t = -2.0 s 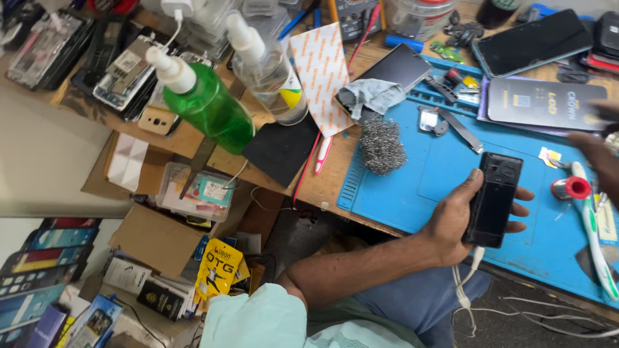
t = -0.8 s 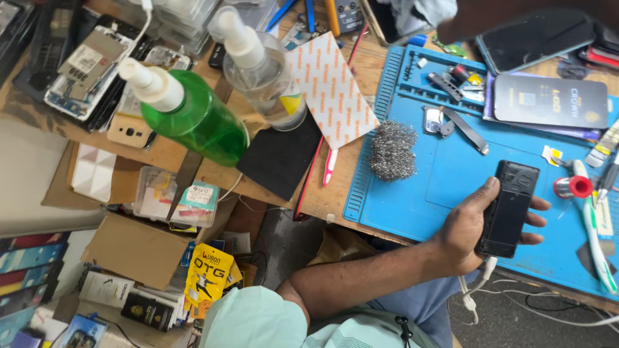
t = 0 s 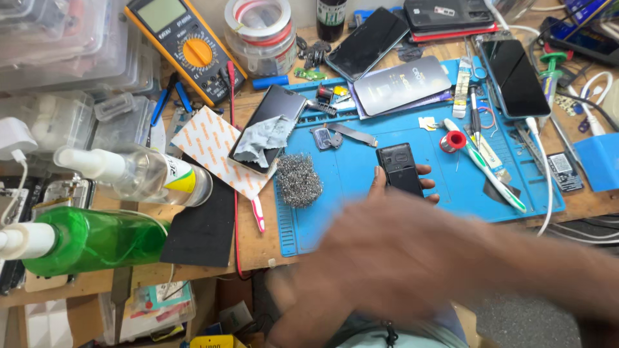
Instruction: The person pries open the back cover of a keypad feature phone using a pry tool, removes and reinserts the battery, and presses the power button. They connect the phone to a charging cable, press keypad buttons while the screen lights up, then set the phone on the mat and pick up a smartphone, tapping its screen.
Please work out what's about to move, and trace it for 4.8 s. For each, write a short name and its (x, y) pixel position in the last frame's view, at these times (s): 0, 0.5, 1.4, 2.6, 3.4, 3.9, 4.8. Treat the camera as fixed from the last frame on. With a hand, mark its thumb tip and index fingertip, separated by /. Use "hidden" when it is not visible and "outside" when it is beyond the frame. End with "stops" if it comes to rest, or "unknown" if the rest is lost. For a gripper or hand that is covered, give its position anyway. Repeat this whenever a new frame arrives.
black keypad feature phone: (400, 171) (402, 185) (405, 184) (461, 192) (479, 220) (502, 208) (506, 196)
green and white toothbrush: (484, 166) (484, 166) (504, 142) (536, 163) stops
white multi-head charging cable: (436, 275) (449, 266) (454, 266) (485, 267) (549, 300) (583, 311) (538, 289)
left hand: (378, 170)/(419, 167) (371, 168)/(406, 156) (378, 170)/(407, 156) (442, 201)/(432, 165) (453, 218)/(455, 209) (478, 208)/(479, 195) (484, 215)/(481, 192)
right hand: (354, 273)/(314, 259) outside (498, 170)/(508, 156) (473, 206)/(461, 194) (493, 233)/(478, 217) (510, 246)/(498, 216) (503, 243)/(501, 210)

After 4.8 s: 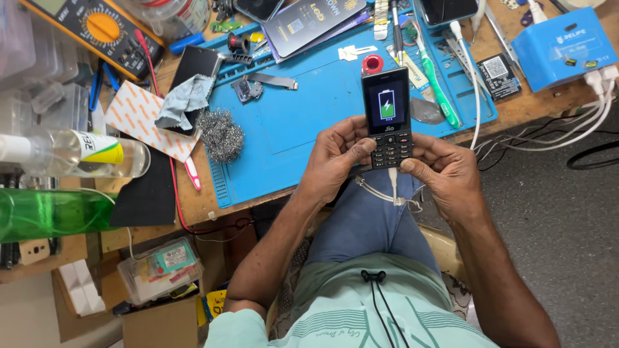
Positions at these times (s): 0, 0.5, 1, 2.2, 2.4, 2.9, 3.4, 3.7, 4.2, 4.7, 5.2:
black keypad feature phone: (388, 119) (408, 112) (371, 113) (349, 102) stops
smartphone with red wallpaper: (448, 8) (448, 8) (448, 8) outside outside (417, 105) (437, 94) (444, 90) (461, 115) (479, 108) (492, 104)
white multi-head charging cable: (398, 200) (411, 198) (413, 195) (417, 189) stops
white charging cable: (476, 92) (476, 92) (476, 92) (467, 108) (470, 161) (438, 221) (437, 209) (437, 208) (442, 220) (456, 221) (471, 214)
left hand: (373, 141)/(378, 119) (389, 154)/(391, 120) (323, 136)/(316, 106) (318, 142)/(311, 113) (331, 130)/(332, 97) (378, 97)/(414, 84) (397, 86)/(430, 73) (403, 79)/(442, 73) (423, 97)/(489, 97) (440, 89)/(503, 85) (455, 83)/(513, 75)
right hand: (401, 165)/(402, 134) (420, 157)/(420, 128) (396, 141)/(393, 116) (414, 11)/outside (426, 47)/outside (436, 136)/(467, 92) (459, 124)/(485, 86) (463, 143)/(461, 119) (472, 167)/(467, 143) (559, 142)/(550, 130) (514, 168)/(513, 171)

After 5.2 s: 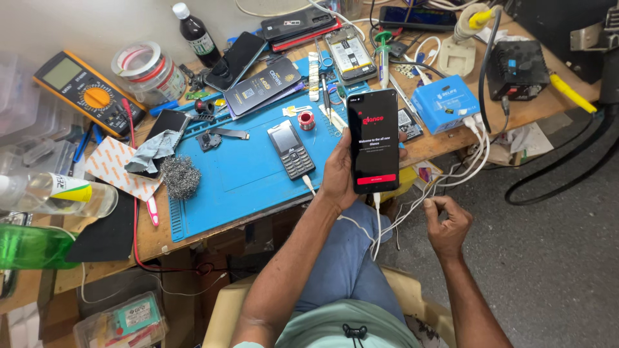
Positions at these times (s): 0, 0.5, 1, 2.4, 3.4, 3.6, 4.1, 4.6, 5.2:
smartphone with red wallpaper: (373, 141) (379, 136) (388, 141) (385, 154) (387, 156) (385, 156) (385, 156) (379, 144) (346, 54)
white charging cable: (379, 237) (391, 239) (392, 238) (384, 248) (379, 246) (379, 247) (380, 249) (418, 248) (382, 153)
left hand: (343, 127)/(387, 120) (350, 123)/(392, 113) (360, 133)/(401, 130) (356, 139)/(400, 136) (357, 141)/(396, 139) (357, 139)/(399, 139) (355, 140)/(397, 142) (334, 146)/(368, 133) (272, 222)/(309, 211)
right hand: (427, 199)/(428, 202) (423, 202)/(426, 197) (388, 231)/(396, 195) (394, 233)/(399, 195) (395, 195)/(400, 163) (402, 211)/(409, 173) (387, 188)/(410, 148) (411, 174)/(403, 160) (358, 67)/(359, 70)

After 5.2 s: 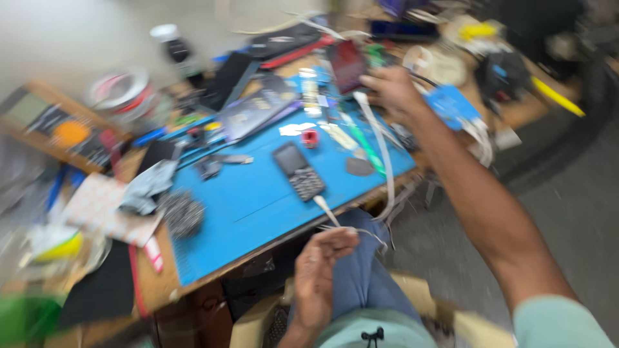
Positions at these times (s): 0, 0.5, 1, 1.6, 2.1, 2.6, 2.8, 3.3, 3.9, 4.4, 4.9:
white charging cable: (386, 159) (392, 147) stops
left hand: (312, 248)/(344, 231) (284, 247)/(307, 233) (373, 243)/(367, 272) (476, 148)/(473, 140) (482, 199)/(475, 187) (318, 246)/(319, 238) (330, 216)/(325, 205) (364, 262)/(343, 233) (367, 278)/(347, 234) (367, 292)/(348, 245) (384, 308)/(386, 278)
right hand: (361, 78)/(362, 81) (366, 178)/(368, 172) (388, 265)/(363, 249) (406, 239)/(377, 244) (426, 240)/(402, 243) (472, 217)/(441, 217) (469, 219)/(441, 220) (447, 216)/(431, 214) (394, 280)/(392, 278) (388, 285)/(383, 279) (388, 282)/(380, 277)

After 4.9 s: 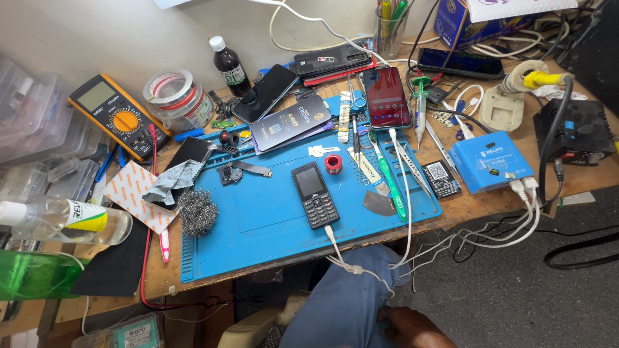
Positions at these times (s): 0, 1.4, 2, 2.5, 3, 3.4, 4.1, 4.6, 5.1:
opened phone with Crown LCD screen film: (290, 121) (298, 117) (299, 120) (293, 122) (292, 124) (292, 128) (244, 145) (242, 132) (291, 118)
left hand: outside/(379, 331) (298, 143)/(291, 97) (300, 146)/(294, 103) (302, 129)/(295, 100) (303, 119)/(295, 103) (301, 121)/(297, 106) (249, 112)/(263, 124) (240, 101)/(264, 112) (299, 93)/(293, 98)
right hand: (388, 332)/(381, 323) (396, 327)/(388, 310) (390, 323)/(383, 305) (389, 323)/(383, 305) (388, 326)/(383, 305) (386, 324)/(382, 304) (383, 318)/(375, 296) (383, 321)/(378, 297) (385, 323)/(380, 303)

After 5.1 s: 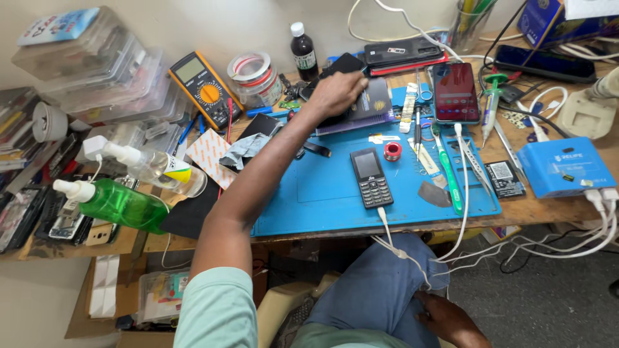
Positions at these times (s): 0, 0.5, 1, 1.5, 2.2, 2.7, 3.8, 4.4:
light blue smartphone with dark screen: (337, 72) (337, 72) (340, 69) (311, 85) (306, 176) (302, 180) (316, 184) (285, 190)
left hand: (366, 80)/(359, 86) (357, 89)/(353, 74) (335, 84)/(331, 62) (309, 93)/(317, 78) (269, 174)/(317, 145) (277, 173)/(319, 155) (316, 169)/(330, 158) (316, 173)/(321, 154)
right hand: (418, 316)/(414, 296) (418, 315)/(415, 293) (418, 315)/(417, 294) (410, 306)/(405, 287) (422, 317)/(420, 296) (419, 316)/(419, 298) (406, 307)/(402, 296) (333, 200)/(340, 176)

